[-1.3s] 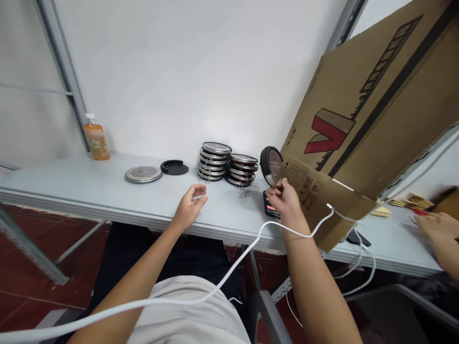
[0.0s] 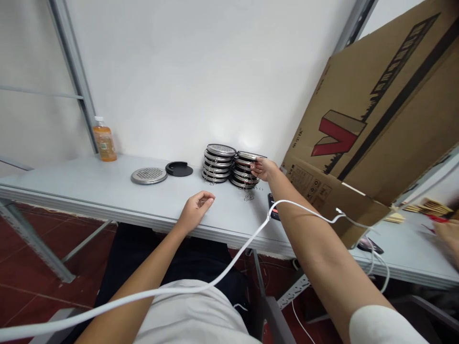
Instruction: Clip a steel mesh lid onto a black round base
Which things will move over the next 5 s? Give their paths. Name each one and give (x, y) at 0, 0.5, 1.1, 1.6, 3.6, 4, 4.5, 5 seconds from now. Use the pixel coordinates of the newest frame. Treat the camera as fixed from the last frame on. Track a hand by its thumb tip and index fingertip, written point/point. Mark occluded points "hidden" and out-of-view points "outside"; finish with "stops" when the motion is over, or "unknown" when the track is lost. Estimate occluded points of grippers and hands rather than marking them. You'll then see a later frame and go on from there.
steel mesh lid with black base: (250, 156) (248, 155) (251, 151) hidden hidden (256, 147) (249, 150) (246, 153)
right hand: (255, 158)/(255, 161) (256, 154)/(265, 152) (252, 156)/(254, 156) unknown

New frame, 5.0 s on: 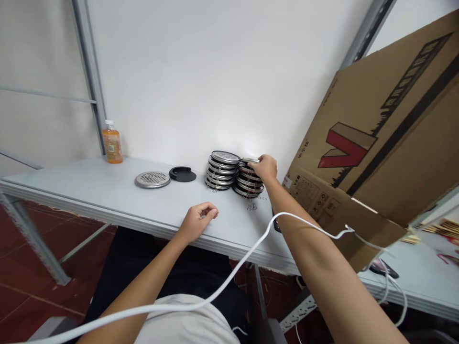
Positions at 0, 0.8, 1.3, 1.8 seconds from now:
round steel mesh lid: (152, 180) (152, 180) (152, 180) (161, 178)
left hand: (217, 211)/(217, 217) (218, 212)/(218, 218) (219, 215)/(224, 213) (170, 179)/(163, 175)
right hand: (249, 164)/(257, 160) (253, 164)/(258, 160) (278, 176)/(274, 177) (233, 209)/(232, 212)

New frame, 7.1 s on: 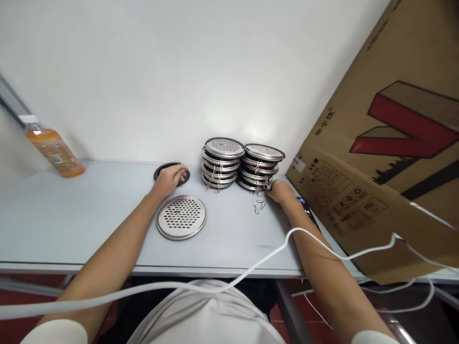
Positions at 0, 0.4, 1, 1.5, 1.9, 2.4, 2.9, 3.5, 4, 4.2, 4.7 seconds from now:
small metal wire clip: (261, 204) (261, 204) (261, 204) (261, 204) (261, 204) (261, 204) (253, 203) (254, 204) (251, 199) (255, 195) (255, 198)
left hand: (185, 170)/(186, 170) (176, 154)/(177, 158) (192, 163)/(187, 162) (188, 167)/(183, 162) (187, 162)/(183, 159) (176, 148)/(181, 161) (171, 168)/(171, 159) (240, 224)/(246, 219) (243, 218)/(248, 217) (251, 224)/(254, 224) (251, 216)/(250, 221)
right hand: (271, 191)/(273, 187) (280, 178)/(277, 179) (185, 188)/(180, 187) (169, 220)/(171, 221) (183, 203)/(188, 207) (207, 187)/(210, 189) (252, 206)/(254, 206) (256, 210)/(260, 212) (252, 201)/(254, 204) (258, 201)/(256, 200) (257, 201)/(257, 201)

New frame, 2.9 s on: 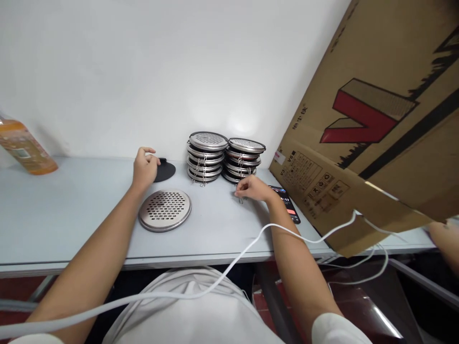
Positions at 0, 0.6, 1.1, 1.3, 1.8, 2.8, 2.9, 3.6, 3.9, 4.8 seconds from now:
small metal wire clip: (237, 195) (238, 196) (235, 192) (239, 188) (238, 190) (226, 169) stops
left hand: (154, 162)/(153, 153) (223, 213)/(229, 209) (227, 208)/(232, 207) (234, 214)/(238, 214) (234, 206)/(234, 211) (223, 167)/(223, 175) (225, 168)/(223, 173) (228, 171)/(226, 170) (228, 172)/(225, 171) (224, 173)/(223, 176)
right hand: (235, 197)/(238, 197) (239, 201)/(244, 203) (236, 193)/(238, 196) (241, 192)/(240, 192) (240, 191)/(240, 192) (229, 170)/(229, 171) (227, 173)/(227, 172) (229, 172)/(230, 172) (229, 172)/(228, 164) (227, 173)/(225, 168)

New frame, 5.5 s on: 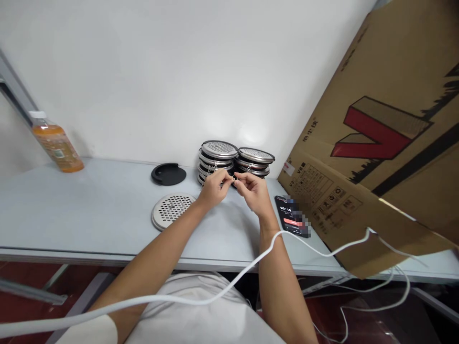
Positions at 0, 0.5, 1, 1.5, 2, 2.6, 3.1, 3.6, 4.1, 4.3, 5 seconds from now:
round steel mesh lid: (174, 211) (174, 211) (174, 211) (174, 211) (174, 211) (174, 211) (182, 215) (184, 203) (195, 217) (195, 220) (201, 219)
small metal wire clip: (235, 179) (239, 180) (234, 193) (222, 216) (210, 221) (224, 204) (217, 199) (216, 199) (222, 204) (231, 209) (252, 207)
left hand: (233, 180)/(231, 185) (239, 179)/(232, 182) (235, 192)/(231, 196) (221, 213)/(218, 217) (208, 215)/(207, 220) (179, 224)/(180, 208) (181, 236)/(181, 209) (171, 216)/(177, 203) (183, 238)/(186, 215) (191, 244)/(191, 210) (194, 242)/(202, 220)
right hand: (235, 181)/(233, 177) (239, 181)/(238, 176) (235, 194)/(233, 189) (224, 218)/(218, 213) (220, 223)/(211, 221) (236, 203)/(233, 203) (229, 199)/(223, 199) (228, 199)/(222, 200) (232, 203)/(227, 203) (240, 206)/(235, 206) (224, 220)/(218, 218)

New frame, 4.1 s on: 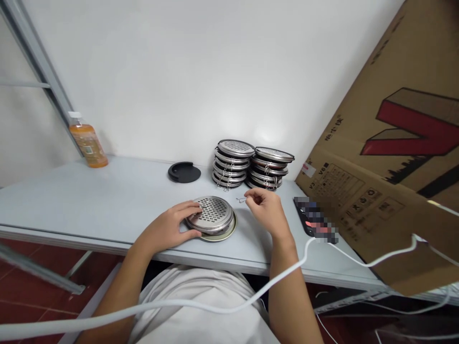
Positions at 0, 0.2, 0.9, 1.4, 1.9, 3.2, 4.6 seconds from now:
round steel mesh lid: (210, 214) (210, 216) (216, 217) (215, 218) (213, 217) (212, 220) (219, 203)
black round base: (184, 172) (184, 172) (184, 172) (184, 172) (183, 173) (185, 189) (200, 199)
small metal wire clip: (241, 200) (249, 206) (271, 205) stops
left hand: (199, 234)/(203, 211) (207, 240)/(207, 206) (211, 238)/(218, 217) (206, 220)/(213, 206) (184, 187)/(182, 178) (174, 188)/(171, 173) (190, 195)/(195, 189)
right hand: (250, 200)/(244, 200) (258, 204)/(252, 205) (241, 218)/(234, 216) (242, 213)/(237, 205) (250, 210)/(246, 207) (224, 248)/(215, 210) (226, 221)/(224, 200)

